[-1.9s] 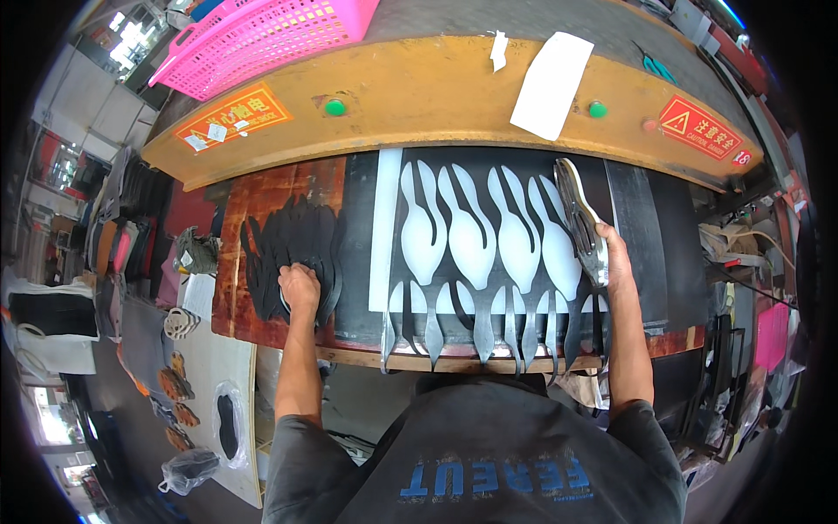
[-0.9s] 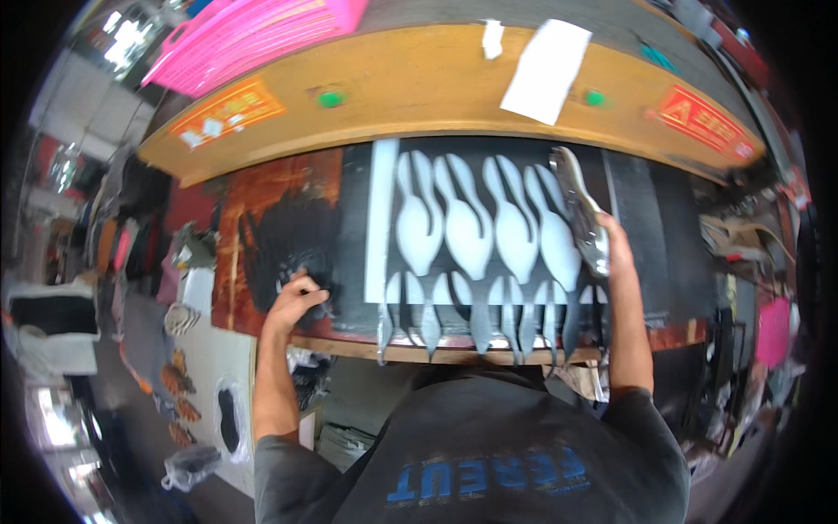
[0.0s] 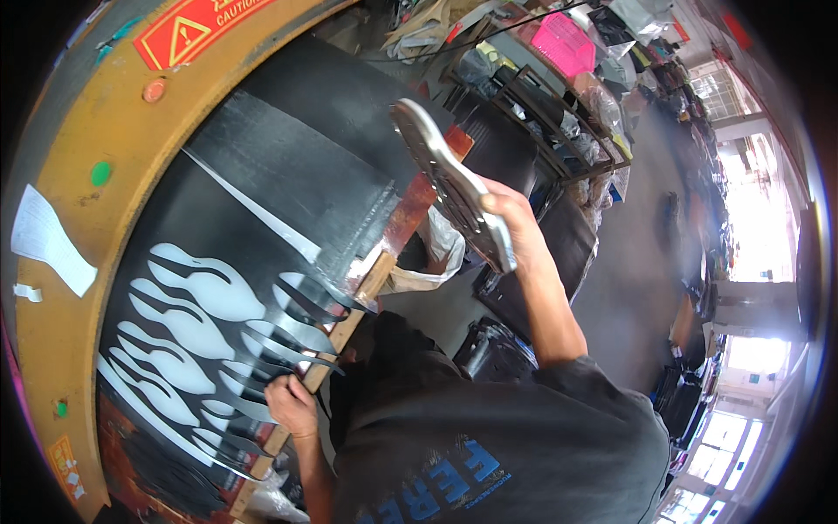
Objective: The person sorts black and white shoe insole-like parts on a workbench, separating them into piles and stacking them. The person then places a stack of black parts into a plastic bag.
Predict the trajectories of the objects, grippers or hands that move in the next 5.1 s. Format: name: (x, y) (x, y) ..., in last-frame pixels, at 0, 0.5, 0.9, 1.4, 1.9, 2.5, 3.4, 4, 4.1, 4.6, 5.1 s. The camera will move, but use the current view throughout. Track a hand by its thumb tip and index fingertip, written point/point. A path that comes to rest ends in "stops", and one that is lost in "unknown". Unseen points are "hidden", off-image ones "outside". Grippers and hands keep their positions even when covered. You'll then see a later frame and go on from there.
sole-shaped cutting die with white back: (453, 183) (448, 198) (450, 192) (446, 198) (215, 207) (192, 211) (218, 227) (218, 227) (218, 227) hidden hidden
black sheet with cut-outs: (216, 295) (216, 295) (216, 295) (216, 295) (216, 295) (216, 295) (188, 290) (215, 329) (224, 340) (251, 350) (251, 350)
red-brown sliding press table: (236, 282) (236, 282) (236, 282) (236, 282) (236, 282) (236, 282) (236, 282) (255, 284) (258, 288) (249, 267) (249, 285)
left hand: (292, 375)/(287, 376) (326, 356)/(321, 354) (429, 274)/(393, 255) (249, 353)/(233, 342) (244, 304)/(218, 289) (250, 305)/(222, 289) (234, 328)/(211, 308) (269, 371)/(266, 366) (270, 365)/(261, 357) (216, 320)/(202, 316) (236, 330)/(218, 324)
right hand: (485, 199)/(456, 177) (484, 192)/(447, 194) (490, 184)/(446, 185) (490, 192)/(442, 194) (257, 249)/(244, 216) (231, 252)/(213, 222) (267, 240)/(269, 220) (281, 223)/(276, 208) (269, 233)/(265, 201) (245, 235)/(243, 203) (274, 237)/(284, 231)

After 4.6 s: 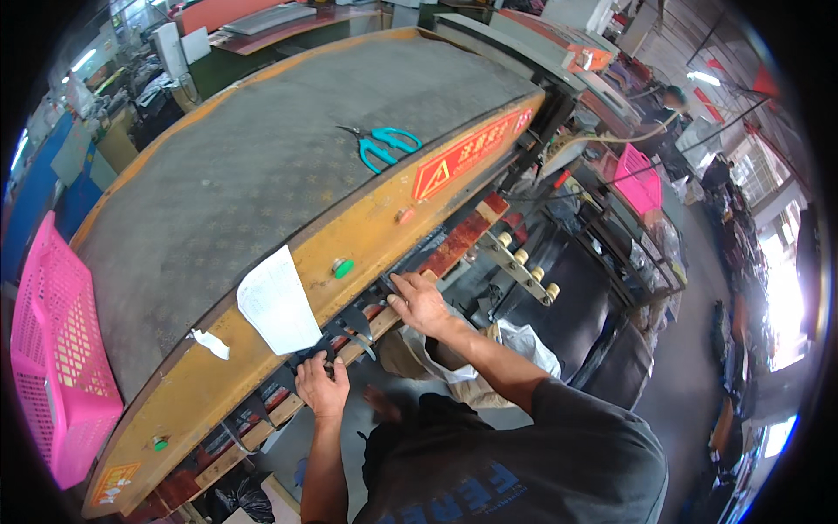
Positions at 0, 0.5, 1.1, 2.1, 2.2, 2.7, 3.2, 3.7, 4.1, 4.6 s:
sole-shaped cutting die with white back: hidden hidden (383, 305) (422, 312) (422, 312) (479, 285) (556, 345) (561, 337) (558, 351) (460, 283)
red-brown sliding press table: (347, 338) (347, 351) (344, 368) stops
black forked cut piece: hidden hidden hidden (332, 414) (324, 432) (306, 430) (288, 425) stops
left hand: (337, 360)/(324, 354) (352, 373)/(336, 364) (444, 367)/(438, 362) (353, 437)/(367, 447) (329, 467)/(350, 476) (304, 484)/(319, 485) (288, 483)/(303, 488) (281, 481)/(295, 486) stops
right hand: (390, 300)/(393, 276) (406, 309)/(413, 308) (402, 348)/(389, 310) (430, 314)/(416, 309) (431, 313)/(414, 308) (485, 297)/(482, 278) (583, 342)/(556, 337) (590, 333)/(560, 328) (584, 353)/(557, 345) (470, 317)/(468, 289)

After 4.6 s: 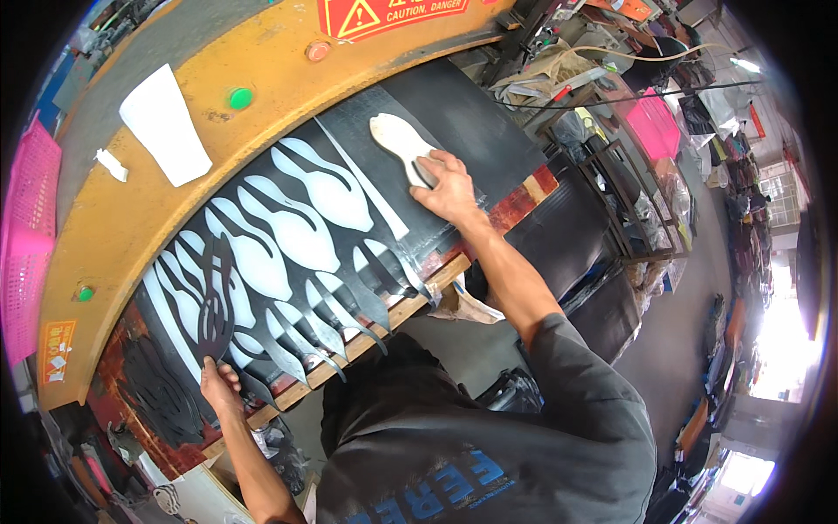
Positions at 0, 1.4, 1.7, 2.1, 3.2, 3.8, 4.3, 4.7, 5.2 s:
sole-shaped cutting die with white back: (410, 152) (388, 136) (388, 136) (388, 136) (402, 138) (194, 271) (173, 276) (173, 276) (165, 274)
black sheet with cut-outs: (285, 255) (255, 237) (249, 240) (252, 245) (264, 250) (240, 246) (219, 256) (224, 254) (225, 250)
black forked cut piece: (216, 297) (140, 357) (153, 358) stops
left hand: (204, 357)/(216, 366) (183, 362)/(170, 350) (223, 368)/(232, 377) (215, 378)/(227, 384) (222, 366)/(227, 379) (232, 361)/(237, 376) stops
right hand: (416, 191)/(419, 161) (360, 224)/(367, 202) (375, 215)/(389, 210) (410, 250)/(415, 264) (399, 143)/(411, 110) (206, 272)/(206, 229) (177, 274)/(172, 229) (178, 273)/(174, 230) (172, 265)/(176, 230)

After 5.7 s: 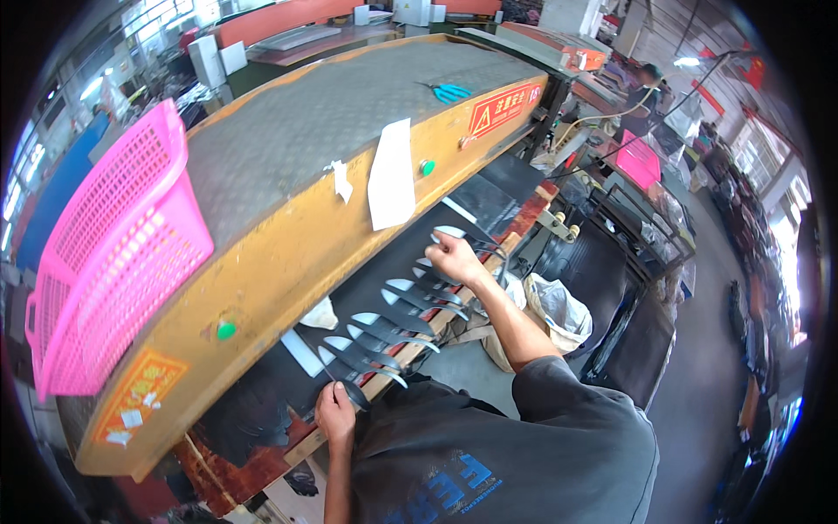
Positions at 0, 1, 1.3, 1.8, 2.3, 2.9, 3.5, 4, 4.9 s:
sole-shaped cutting die with white back: (318, 313) (318, 313) (318, 313) (369, 353) (380, 349) (378, 345) (381, 334) (394, 334) (386, 325)
black sheet with cut-outs: (386, 295) (423, 332) stops
red-brown sliding press table: (367, 327) (370, 345) (374, 353) (361, 404) stops
black forked cut piece: hidden hidden hidden hidden (381, 347) (383, 350) (321, 469) stops
left hand: (338, 383)/(337, 385) (328, 368)/(327, 372) (366, 380)/(359, 377) (429, 407)/(409, 410) (378, 414)/(381, 416) (431, 380)/(424, 391) (363, 502)/(383, 516) (380, 477)/(389, 482) (396, 470)/(401, 476)
right hand: (429, 251)/(434, 236) (403, 314)/(409, 309) (375, 344)/(366, 314) (393, 367)/(370, 340) (403, 348)/(380, 328) (399, 348)/(377, 329) (396, 340)/(378, 322) (424, 366)/(405, 343) (414, 359)/(398, 335)

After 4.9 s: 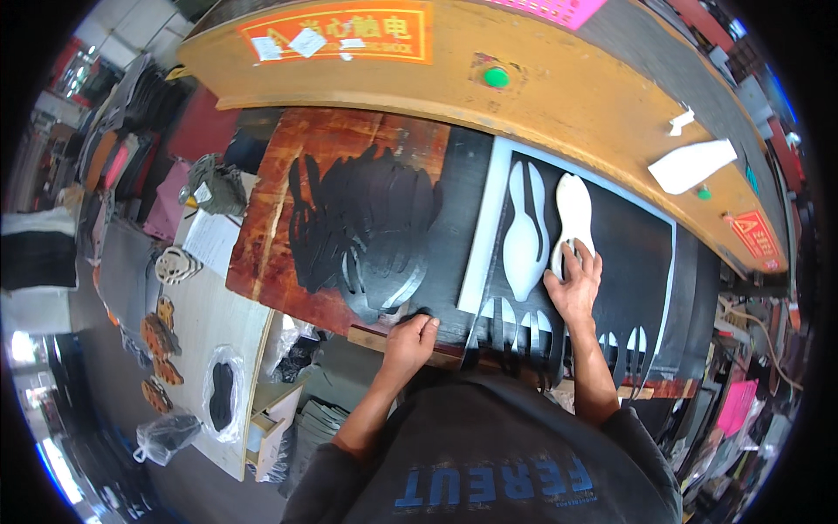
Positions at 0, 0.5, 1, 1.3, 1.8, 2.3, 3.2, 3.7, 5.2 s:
stack of black cut pieces: (386, 236) (386, 236) (386, 236) (386, 236) (386, 236) (391, 235) (405, 241) (403, 238) (416, 232)
left hand: (437, 320)/(430, 329) (444, 316)/(437, 323) (451, 312)/(443, 320) (452, 311)/(444, 318) (443, 315)/(440, 317) (351, 271)/(348, 268) (379, 247)/(387, 250) (384, 251)/(389, 252) (441, 295)/(445, 270)
right hand: (551, 274)/(565, 246) (555, 271)/(569, 241) (557, 266)/(571, 237) (558, 265)/(573, 236) (554, 268)/(569, 239) (553, 268)/(568, 240) (412, 290)/(443, 251) (403, 291)/(422, 259) (431, 267)/(466, 246)

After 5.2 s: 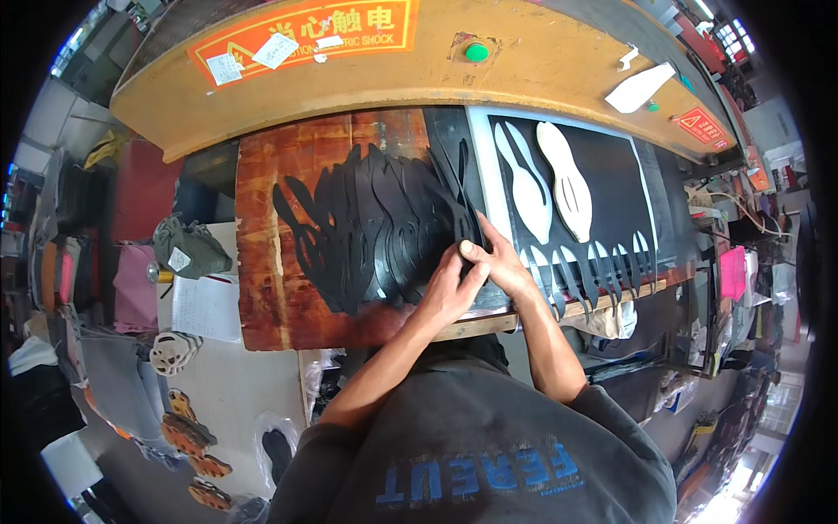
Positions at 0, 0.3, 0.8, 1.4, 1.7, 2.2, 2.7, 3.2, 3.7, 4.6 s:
stack of black cut pieces: (432, 216) (417, 221) (417, 221) (452, 213) (482, 201) (466, 202) (464, 215) (464, 215) (464, 215) (458, 210)
stack of black cut pieces: (343, 233) (343, 233) (343, 233) (343, 233) (350, 230) (358, 228) (357, 221) (357, 227) (362, 233) (343, 238)
left hand: (486, 264)/(473, 241) (395, 263)/(371, 251) (414, 254)/(395, 248) (445, 269)/(446, 258) (313, 276)/(305, 267) (318, 253)/(320, 258) (343, 248)/(325, 236) (337, 246)/(324, 249) (347, 238)/(355, 241) (342, 254)/(349, 235)
right hand: (463, 243)/(476, 215) (435, 262)/(452, 225) (433, 255)/(453, 226) (471, 232)/(472, 216) (494, 227)/(506, 195) (478, 222)/(481, 204) (379, 237)/(387, 224) (397, 262)/(398, 252) (388, 240)/(403, 232) (476, 228)/(497, 225)

